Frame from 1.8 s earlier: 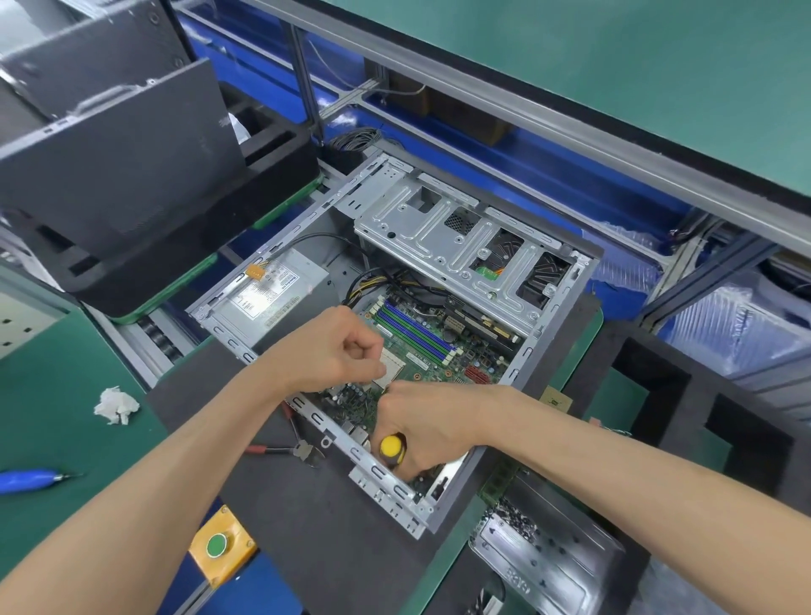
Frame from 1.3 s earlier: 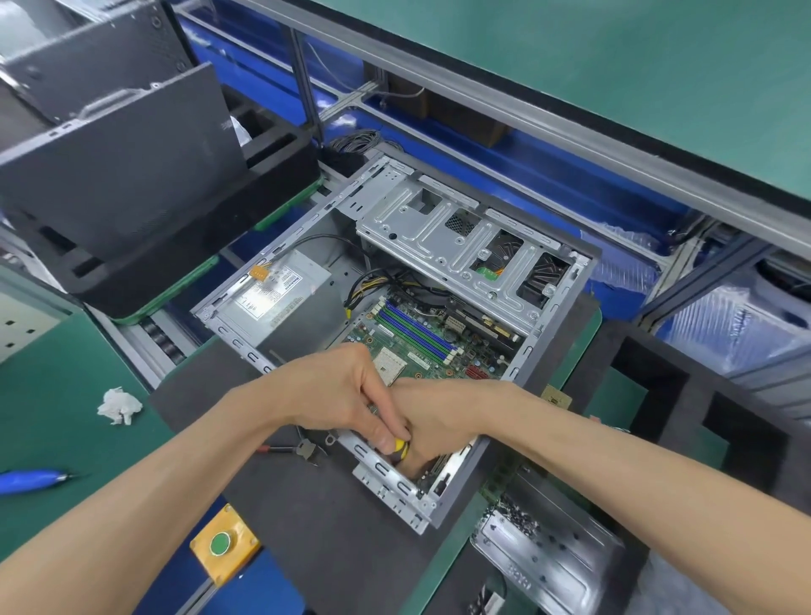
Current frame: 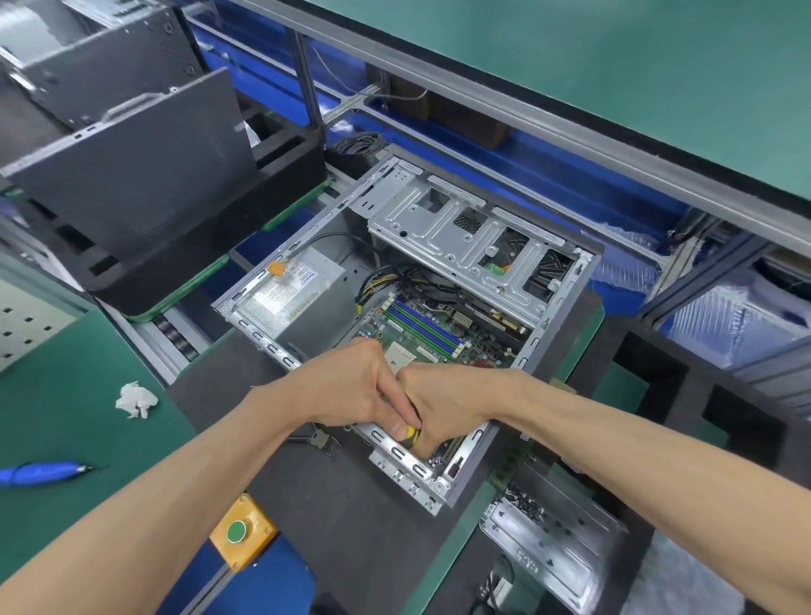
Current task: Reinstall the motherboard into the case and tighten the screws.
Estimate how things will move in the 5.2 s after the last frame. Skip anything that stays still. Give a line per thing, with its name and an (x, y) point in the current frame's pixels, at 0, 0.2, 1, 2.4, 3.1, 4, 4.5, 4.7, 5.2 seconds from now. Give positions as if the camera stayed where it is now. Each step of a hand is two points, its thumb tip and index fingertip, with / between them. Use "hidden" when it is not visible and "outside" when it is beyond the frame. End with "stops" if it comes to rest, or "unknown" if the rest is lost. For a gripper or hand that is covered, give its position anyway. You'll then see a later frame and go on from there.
yellow and black screwdriver: (411, 434) (416, 432) (411, 424) (415, 427) (422, 422) stops
left hand: (414, 432)/(428, 411) (417, 429)/(425, 414) (423, 423)/(424, 411) (425, 426)/(425, 412) (430, 431)/(423, 420) (436, 430)/(418, 418) (429, 433)/(409, 423) (430, 433)/(419, 417) (429, 426)/(421, 413)

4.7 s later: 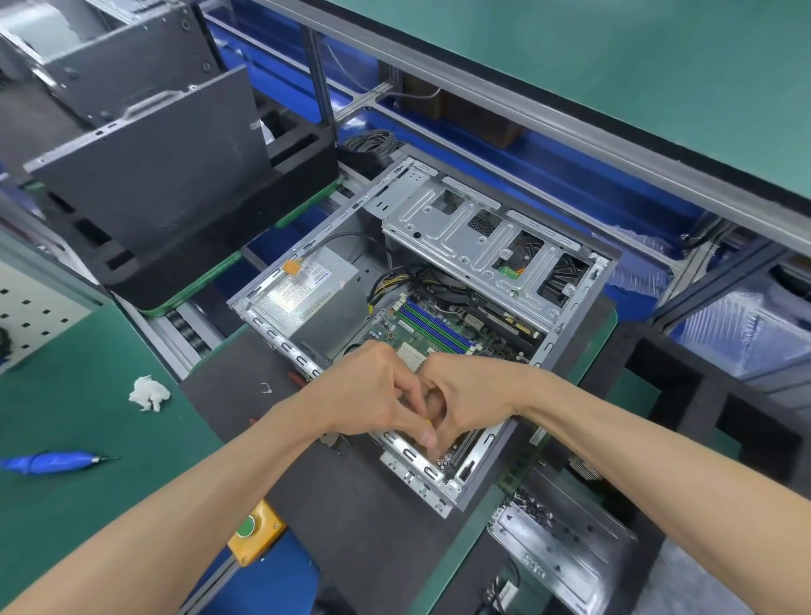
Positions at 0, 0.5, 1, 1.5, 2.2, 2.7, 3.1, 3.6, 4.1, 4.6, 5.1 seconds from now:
yellow and black screwdriver: (431, 422) (431, 421) (428, 425) (430, 423) (426, 424) (429, 424) (427, 423) (425, 420) (426, 412) (434, 423) (430, 395)
left hand: (443, 436)/(432, 419) (442, 429)/(434, 415) (444, 443)/(422, 425) (443, 433)/(426, 420) (442, 433)/(441, 417) (440, 429)/(448, 414) (440, 432)/(442, 412) (438, 428)/(440, 407) (441, 425)/(425, 408) (416, 317)/(403, 364) (409, 321)/(400, 355)
right hand: (424, 455)/(436, 435) (421, 452)/(434, 436) (426, 453)/(446, 428) (424, 457)/(439, 429) (425, 448)/(419, 432) (424, 445)/(425, 432) (426, 447)/(425, 431) (422, 448)/(421, 435) (415, 445)/(428, 432) (406, 421)/(428, 412) (421, 390)/(426, 382)

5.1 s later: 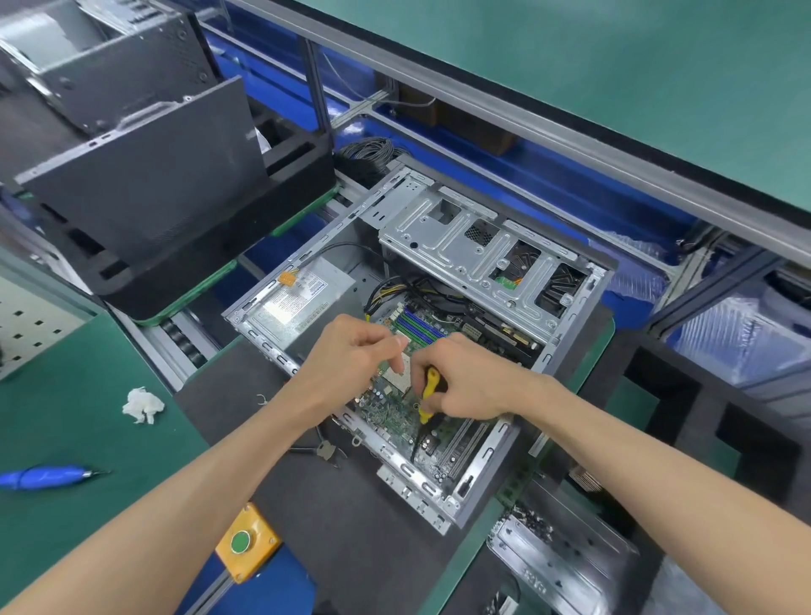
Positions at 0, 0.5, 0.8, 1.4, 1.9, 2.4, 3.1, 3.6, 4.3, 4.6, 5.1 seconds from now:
yellow and black screwdriver: (427, 408) (433, 344) (435, 340) (438, 334) (479, 309) (531, 344) (529, 294) (442, 314) (372, 412) (352, 485) (371, 512)
left hand: (405, 334)/(397, 368) (378, 371)/(393, 366) (396, 390)/(391, 371) (369, 305)/(353, 312) (535, 430)/(519, 436) (605, 561)/(627, 564) (514, 446)/(549, 468) (403, 303)/(420, 304) (326, 394)/(333, 388) (293, 455)/(320, 461) (312, 500)/(335, 504)
right hand: (418, 403)/(423, 395) (431, 331)/(441, 326) (436, 327)/(447, 324) (440, 322)/(451, 318) (491, 305)/(497, 301) (556, 336)/(564, 333) (529, 286)/(553, 278) (446, 320)/(466, 315) (366, 430)/(373, 417) (341, 516)/(346, 507) (373, 545)/(374, 524)

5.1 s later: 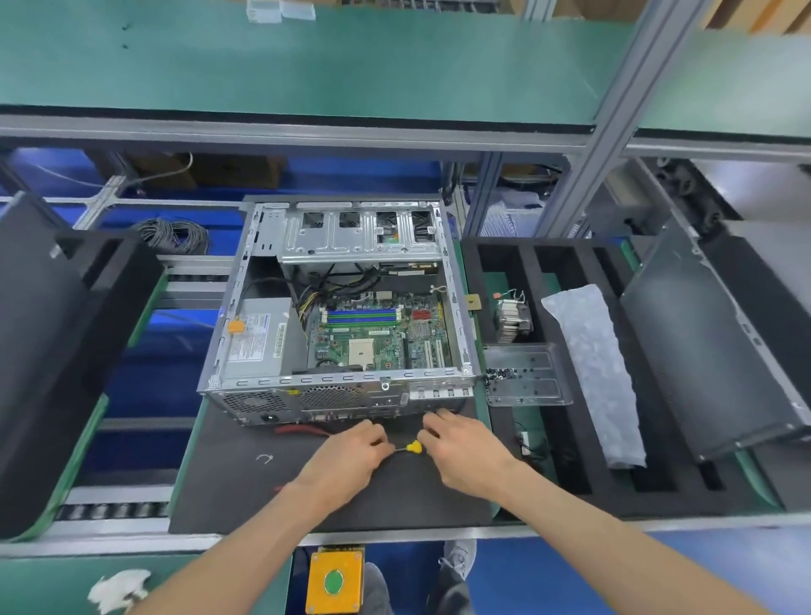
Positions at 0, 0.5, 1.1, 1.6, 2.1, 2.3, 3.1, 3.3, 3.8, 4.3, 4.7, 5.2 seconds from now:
green motherboard: (379, 346) (379, 346) (379, 346) (379, 346) (374, 348) (374, 349) (373, 349) (372, 347) (373, 342) (373, 339) (372, 335) (372, 328)
left hand: (373, 475)/(392, 458) (362, 320)/(362, 313) (334, 313)/(339, 293) (344, 301)/(344, 292) (338, 274)/(350, 274) (332, 282)/(341, 275) (374, 300)/(357, 292) (372, 314)/(351, 296) (367, 321)/(347, 299) (365, 316)/(342, 307) (365, 307)/(345, 290) (361, 288)/(347, 284)
right hand: (438, 452)/(428, 441) (394, 322)/(386, 313) (385, 334)/(381, 328) (394, 334)/(395, 301) (392, 327)/(388, 295) (392, 327)/(388, 294) (384, 324)/(389, 292) (379, 321)/(393, 294) (377, 328)/(405, 297) (404, 348)/(410, 309) (400, 336)/(411, 299) (393, 329)/(411, 296)

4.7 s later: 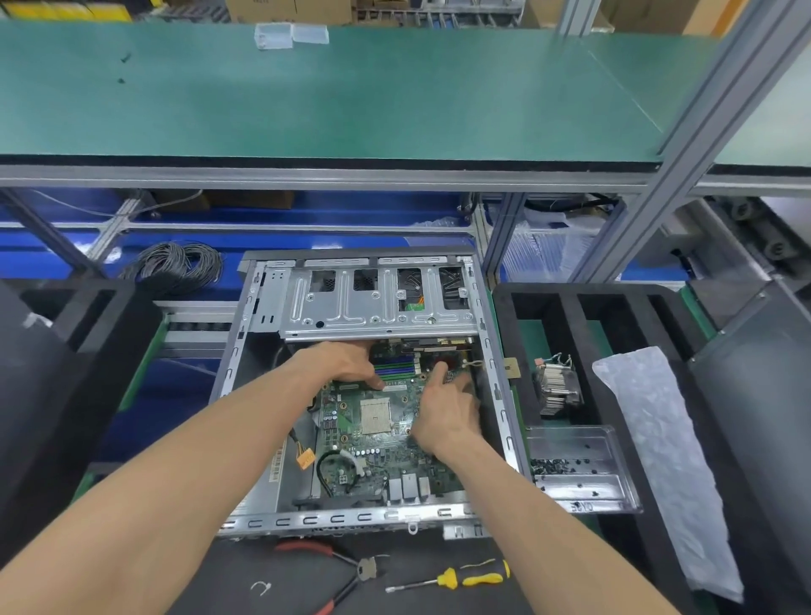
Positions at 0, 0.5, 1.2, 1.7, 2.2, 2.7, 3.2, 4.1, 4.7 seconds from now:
left hand: (384, 381)/(361, 353) (380, 359)/(363, 349) (362, 472)/(353, 456) (352, 466)/(348, 465) (424, 487)/(447, 471) (440, 481)/(439, 479) (441, 454)/(434, 460) (349, 481)/(346, 451) (352, 476)/(347, 459)
right hand: (426, 423)/(440, 377) (418, 412)/(439, 370) (427, 423)/(423, 414) (445, 460)/(435, 450) (439, 394)/(435, 389) (423, 384)/(423, 391) (420, 382)/(426, 394) (384, 483)/(383, 455) (390, 481)/(404, 469)

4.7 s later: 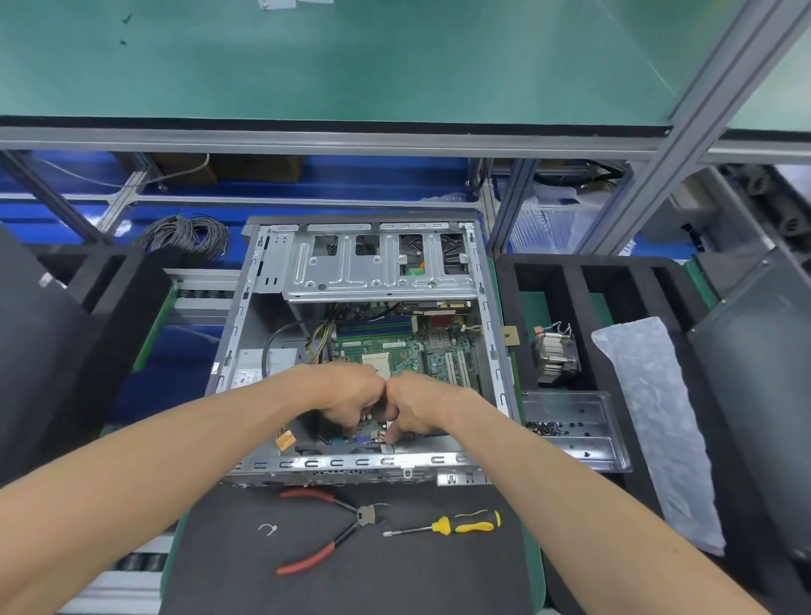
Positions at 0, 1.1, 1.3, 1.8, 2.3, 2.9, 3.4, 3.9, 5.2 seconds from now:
left hand: (353, 432)/(348, 416) (350, 416)/(347, 422) (349, 415)/(346, 419) (348, 417)/(344, 421) (352, 433)/(362, 418) (349, 427)/(351, 423) (361, 397)/(336, 386) (394, 308)/(368, 340) (391, 286)/(424, 318)
right hand: (388, 436)/(402, 424) (387, 437)/(397, 421) (388, 438)/(396, 423) (385, 438)/(396, 421) (388, 442)/(401, 424) (389, 440)/(395, 421) (387, 442)/(388, 418) (388, 375)/(391, 375) (587, 423)/(588, 426)

